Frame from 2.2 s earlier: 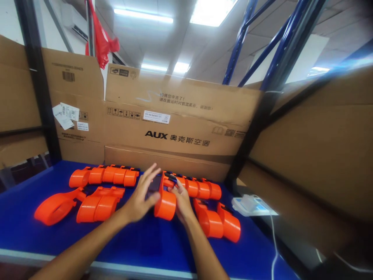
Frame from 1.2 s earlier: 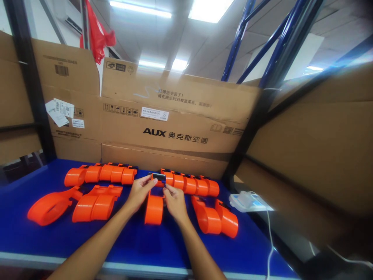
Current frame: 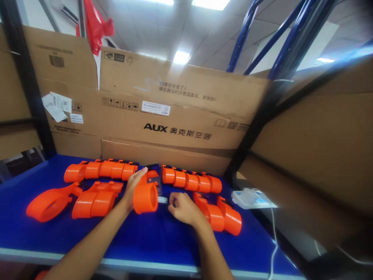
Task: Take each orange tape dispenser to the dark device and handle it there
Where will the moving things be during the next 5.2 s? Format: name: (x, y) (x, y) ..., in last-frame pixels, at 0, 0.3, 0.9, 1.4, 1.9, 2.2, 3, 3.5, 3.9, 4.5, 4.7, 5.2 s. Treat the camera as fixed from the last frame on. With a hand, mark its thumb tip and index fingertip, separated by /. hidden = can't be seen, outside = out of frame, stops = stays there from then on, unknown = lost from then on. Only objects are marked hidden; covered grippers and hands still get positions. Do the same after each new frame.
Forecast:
orange tape dispenser: (146, 194) (154, 202) (156, 214) (153, 210) (156, 213) (153, 212) (147, 207) (148, 208) (150, 214) (134, 194) stops
left hand: (147, 169)/(146, 174) (155, 174)/(155, 173) (161, 181)/(161, 182) (159, 178)/(159, 179) (162, 180)/(161, 181) (160, 179)/(159, 180) (153, 173)/(152, 177) (154, 174)/(153, 177) (159, 178)/(160, 182) (136, 161)/(145, 171) stops
right hand: (173, 205)/(172, 206) (168, 186)/(168, 177) (165, 188)/(163, 178) (164, 191)/(161, 177) (166, 193)/(162, 178) (164, 191)/(162, 178) (176, 182)/(174, 186) (176, 191)/(177, 190) (163, 189)/(160, 179) (158, 193)/(157, 189) (151, 192)/(151, 187) (142, 194)/(144, 194)

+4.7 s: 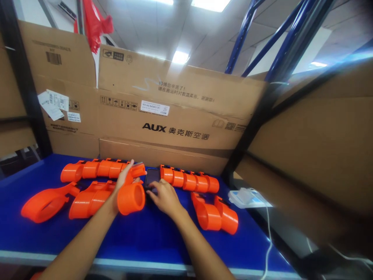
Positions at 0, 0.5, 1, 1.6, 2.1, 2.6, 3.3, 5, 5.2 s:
orange tape dispenser: (132, 194) (133, 196) (138, 202) (149, 205) (146, 202) (137, 196) (124, 188) (130, 189) (136, 188)
left hand: (135, 160)/(142, 169) (136, 160)/(142, 172) (143, 165)/(146, 176) (156, 178)/(156, 174) (152, 176)/(152, 170) unknown
right hand: (149, 191)/(149, 187) (140, 193)/(143, 194) (151, 183)/(150, 184) (160, 175)/(159, 174) (165, 173)/(164, 173) (157, 186)/(156, 187) (167, 201)/(164, 200) (144, 204)/(144, 197) (149, 192)/(147, 185)

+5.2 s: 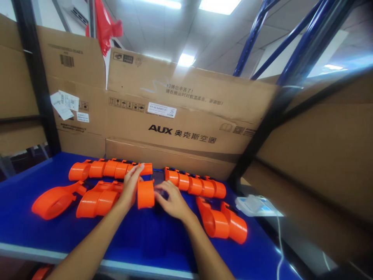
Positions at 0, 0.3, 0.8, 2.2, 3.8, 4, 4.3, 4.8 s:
orange tape dispenser: (142, 190) (151, 190) (153, 168) (147, 176) stops
orange tape dispenser: (133, 173) (133, 173) (133, 173) (136, 165) (172, 188) (169, 190) (165, 198) (158, 207)
right hand: (154, 195)/(153, 187) (151, 204)/(152, 178) (148, 170)/(151, 159) (158, 174)/(156, 168) (177, 173)/(174, 178) (174, 174)/(171, 178) (170, 180)/(168, 187) (168, 185)/(170, 195)

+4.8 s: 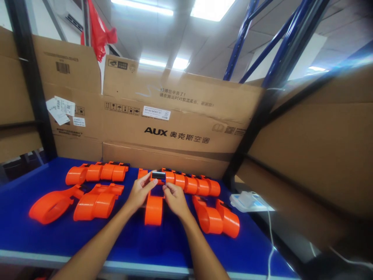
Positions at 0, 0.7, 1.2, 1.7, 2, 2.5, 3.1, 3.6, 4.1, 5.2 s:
orange tape dispenser: (154, 206) (152, 206) (134, 188) (144, 197) (154, 212) (154, 216) (150, 213) (152, 215) (151, 215) (147, 209)
left hand: (157, 179)/(158, 170) (156, 179)/(158, 172) (132, 165)/(142, 169) (143, 171)/(146, 175) (159, 183)/(158, 177) (161, 184)/(159, 185) (157, 180)/(156, 182) (159, 183)/(158, 184) (160, 184)/(158, 186) (151, 176)/(152, 180)
right hand: (164, 185)/(166, 195) (164, 185)/(165, 193) (159, 203)/(153, 197) (160, 195)/(157, 196) (162, 189)/(164, 177) (164, 191)/(163, 181) (163, 192)/(161, 179) (165, 194)/(162, 180) (163, 195)/(161, 181) (171, 196)/(169, 196)

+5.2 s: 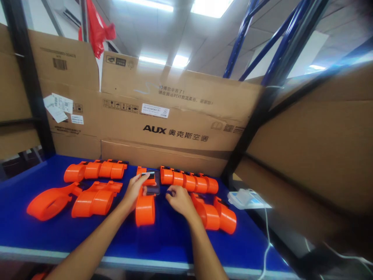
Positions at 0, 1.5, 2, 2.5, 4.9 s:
orange tape dispenser: (145, 206) (134, 195) (132, 195) hidden (138, 191)
left hand: (149, 173)/(150, 177) (140, 166)/(145, 175) (136, 165)/(140, 174) unknown
right hand: (170, 194)/(167, 193) (168, 181)/(167, 177) (153, 200)/(151, 196) (155, 189)/(153, 187) (149, 202)/(149, 181)

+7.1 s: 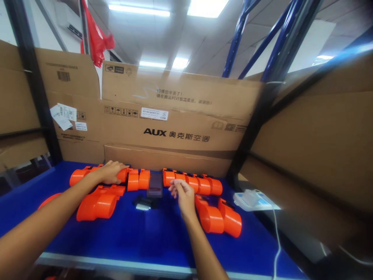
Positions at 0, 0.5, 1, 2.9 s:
orange tape dispenser: (122, 175) (122, 162) (149, 179) (141, 193)
left hand: (120, 180)/(130, 165) (121, 169)/(132, 153) (146, 189)/(165, 163) (140, 168)/(151, 173)
right hand: (175, 180)/(171, 182) (175, 180)/(171, 182) (174, 180)/(170, 172) (173, 187)/(172, 187)

